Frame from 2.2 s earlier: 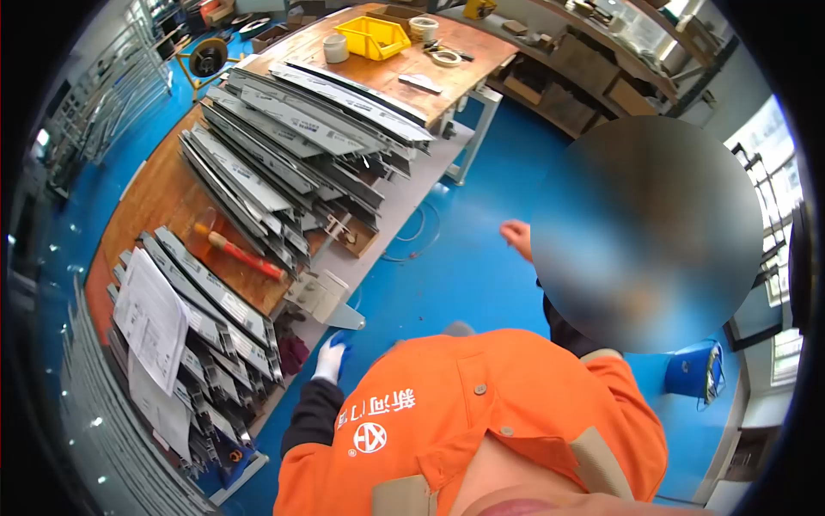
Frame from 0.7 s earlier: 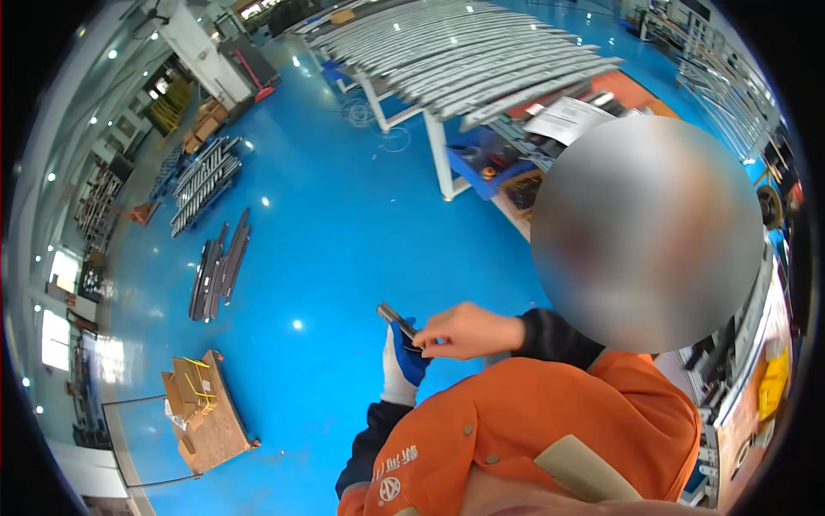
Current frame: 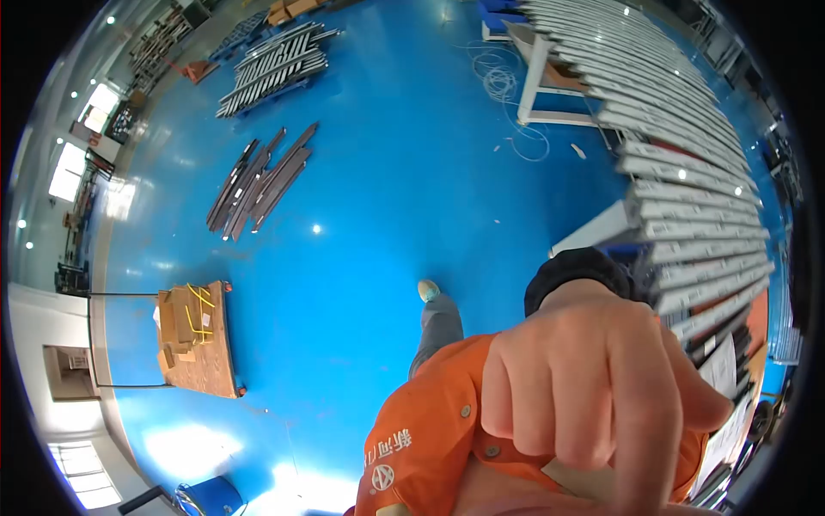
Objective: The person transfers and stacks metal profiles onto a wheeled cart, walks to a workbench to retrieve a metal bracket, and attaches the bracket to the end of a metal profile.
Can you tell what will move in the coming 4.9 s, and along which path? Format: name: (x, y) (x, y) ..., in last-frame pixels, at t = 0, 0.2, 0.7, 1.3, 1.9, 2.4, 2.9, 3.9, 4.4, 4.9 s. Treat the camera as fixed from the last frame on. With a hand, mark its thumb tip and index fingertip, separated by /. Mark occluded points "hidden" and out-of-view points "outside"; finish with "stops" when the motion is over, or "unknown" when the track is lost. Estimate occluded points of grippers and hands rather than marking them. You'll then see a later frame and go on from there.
rectangular metal bracket: (379, 271) (357, 206) (328, 110) (318, 71) (289, 23) outside outside outside stops
left hand: (378, 421)/(378, 431) (357, 326)/(353, 337) (328, 107)/(323, 114) (326, 66)/(320, 73) (343, 25)/(340, 30) outside outside outside stops
right hand: (728, 396)/outside outside/(389, 20) outside outside outside outside outside outside stops

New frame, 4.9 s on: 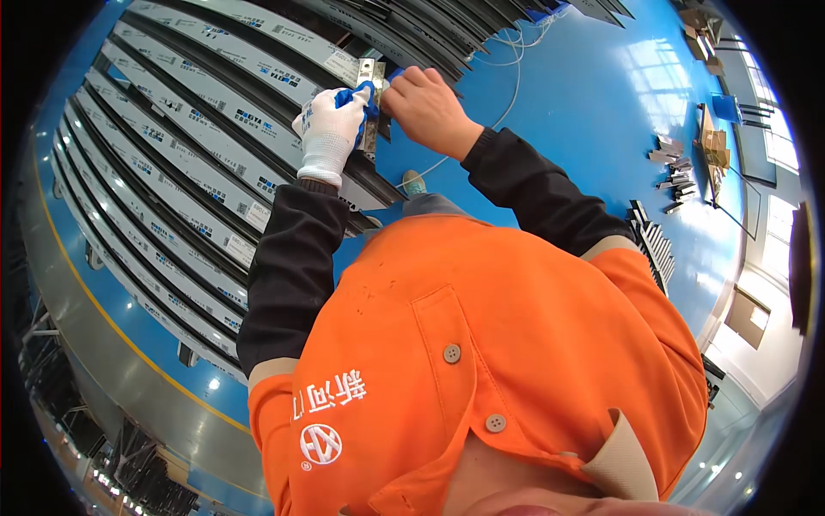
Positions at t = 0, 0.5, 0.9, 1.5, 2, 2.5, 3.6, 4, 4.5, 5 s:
rectangular metal bracket: (369, 106) (346, 130) (350, 143) (350, 146) (329, 166) (325, 203) (300, 196) (285, 196) stops
left hand: (363, 86)/(348, 99) (336, 117)/(336, 135) (344, 132)/(337, 151) (344, 131)/(339, 149) (315, 160)/(320, 172) (322, 207)/(315, 214) (287, 203)/(293, 206) (267, 204)/(281, 200) (257, 208)/(270, 197) (265, 211)/(268, 194)
right hand: (388, 107)/(393, 100) (406, 96)/(404, 96) (377, 153)/(380, 151) (378, 158)/(380, 153) (427, 72)/(425, 79) (398, 215)/(415, 217) (328, 129)/(350, 112) (282, 131)/(304, 124) (273, 143)/(272, 126) (253, 123)/(261, 116)

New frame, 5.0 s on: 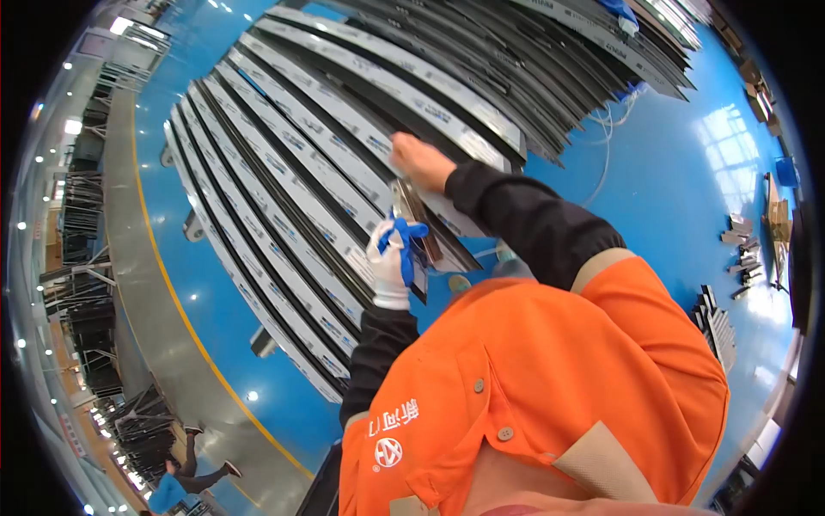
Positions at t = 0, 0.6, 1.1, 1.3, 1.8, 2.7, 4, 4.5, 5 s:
rectangular metal bracket: (414, 222) (460, 212) (459, 209) (458, 213) (459, 217) (441, 249) (438, 248) (432, 251) (383, 287)
left hand: (396, 231)/(400, 219) (449, 214)/(448, 207) (445, 208)/(450, 199) (445, 212)/(452, 202) (434, 213)/(446, 196) (419, 249)/(429, 239) (420, 245)/(425, 231) (423, 245)/(424, 226) (370, 291)/(364, 285)
right hand: (392, 158)/(399, 154) (492, 242)/(489, 236) (486, 231)/(482, 229) (484, 233)/(481, 230) (440, 191)/(437, 183) (464, 263)/(458, 260) (456, 261)/(451, 258) (394, 239)/(391, 239) (428, 290)/(429, 283)

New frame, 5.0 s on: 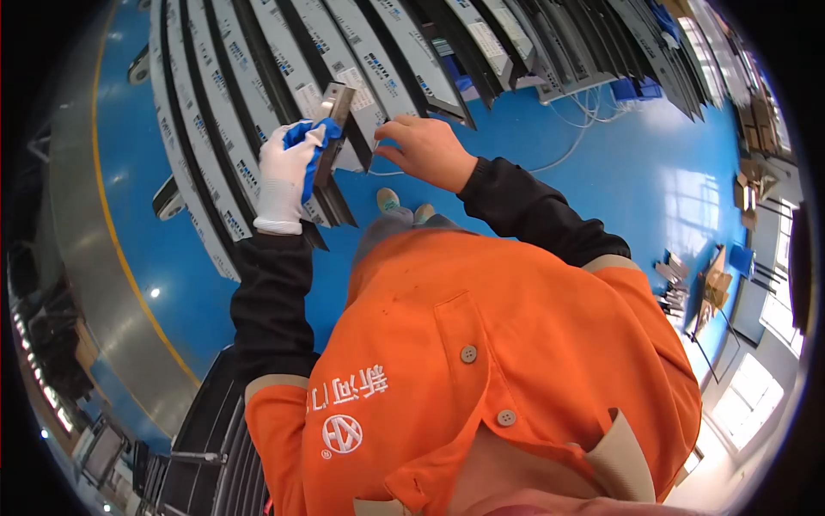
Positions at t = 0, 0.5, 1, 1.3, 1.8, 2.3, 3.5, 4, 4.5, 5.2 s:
rectangular metal bracket: (330, 132) (342, 138) (345, 145) (346, 144) (348, 141) (349, 142) (355, 138) (355, 140) (355, 138) (308, 149)
left hand: (314, 130)/(308, 126) (340, 126)/(336, 131) (352, 135)/(341, 146) (352, 135)/(339, 143) (351, 134)/(340, 137) (352, 132)/(338, 129) (353, 123)/(345, 130) (355, 120)/(348, 125) (356, 127)/(347, 133) (307, 139)/(301, 138)
right hand: (384, 148)/(388, 142) (378, 153)/(381, 148) (389, 151)/(391, 150) (380, 149)/(381, 143) (381, 148)/(384, 145) (383, 142)/(383, 143) (383, 136)/(383, 128) (434, 31)/(446, 35) (400, 81)/(404, 80) (336, 163)/(335, 159)

